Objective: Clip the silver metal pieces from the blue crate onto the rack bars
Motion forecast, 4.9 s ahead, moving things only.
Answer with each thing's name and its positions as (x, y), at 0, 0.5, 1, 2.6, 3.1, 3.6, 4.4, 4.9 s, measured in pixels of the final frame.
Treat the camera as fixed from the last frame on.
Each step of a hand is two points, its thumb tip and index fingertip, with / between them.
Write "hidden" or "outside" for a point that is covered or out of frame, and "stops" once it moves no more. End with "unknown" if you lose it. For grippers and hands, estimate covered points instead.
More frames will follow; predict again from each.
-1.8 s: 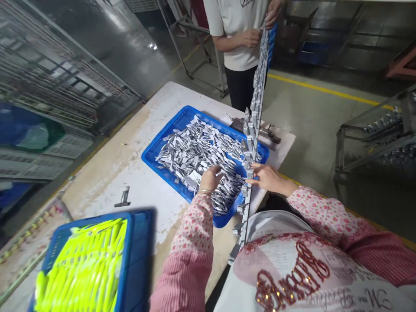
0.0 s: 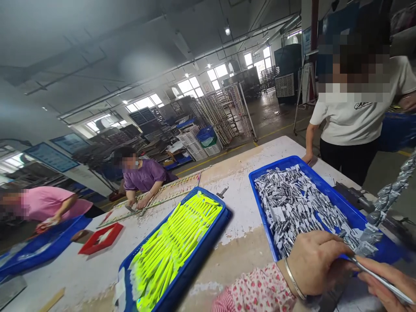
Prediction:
long metal rack bar with clips: (385, 204) (385, 204) (400, 221) (379, 211) (387, 218) (401, 231) (401, 231) (379, 221)
silver metal piece with white tab: (380, 280) (384, 283) (321, 229) hidden hidden hidden hidden hidden
silver metal piece with white tab: hidden hidden hidden hidden hidden (344, 268) (347, 261) (316, 237)
left hand: (367, 277)/(355, 257) (354, 271)/(362, 267) (333, 244)/(326, 235) unknown

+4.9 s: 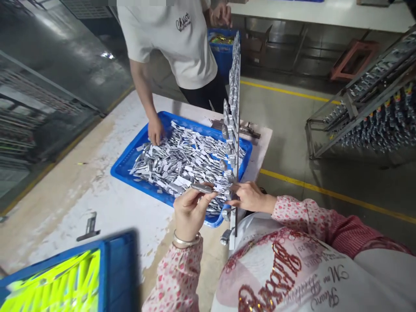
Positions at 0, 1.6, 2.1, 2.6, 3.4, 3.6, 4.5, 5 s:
long metal rack bar with clips: (235, 139) (230, 136) (172, 224) (172, 224) (240, 133) (238, 137) (227, 141) (226, 138)
silver metal piece with white tab: hidden hidden (233, 259) (249, 274) (190, 220) (186, 217) hidden hidden
left hand: (215, 193)/(214, 190) (211, 183)/(210, 184) (221, 295)/(226, 257) outside/(244, 262) (200, 221)/(196, 214) (199, 218)/(194, 212) (205, 192)/(206, 185) (220, 182)/(219, 180)
right hand: (224, 205)/(231, 194) (248, 205)/(246, 195) (221, 284)/(197, 260) (251, 262)/(246, 273) (211, 225)/(211, 207) (210, 223)/(217, 210) (218, 225)/(222, 210) (224, 224)/(228, 214)

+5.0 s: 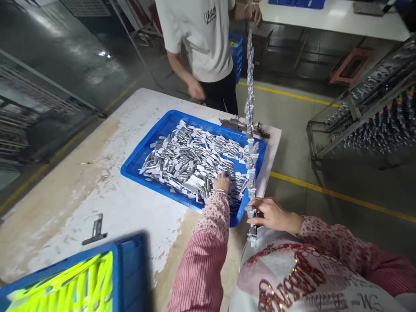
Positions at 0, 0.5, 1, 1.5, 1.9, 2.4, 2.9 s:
long metal rack bar with clips: (251, 134) (258, 151) (296, 153) (296, 153) (296, 153) (268, 142) (262, 135)
silver metal piece with white tab: hidden (209, 197) (306, 293) (290, 261) (274, 254) (213, 238) (225, 225)
left hand: (231, 181)/(229, 179) (212, 196)/(209, 200) outside (306, 276)/(283, 256) (290, 268)/(277, 251) (219, 244)/(212, 236) (226, 231)/(223, 221)
right hand: (247, 221)/(248, 211) (252, 218)/(249, 202) (309, 262)/(288, 262) (324, 275)/(300, 251) (292, 271)/(292, 268) (237, 244)/(239, 216) (233, 230)/(237, 221)

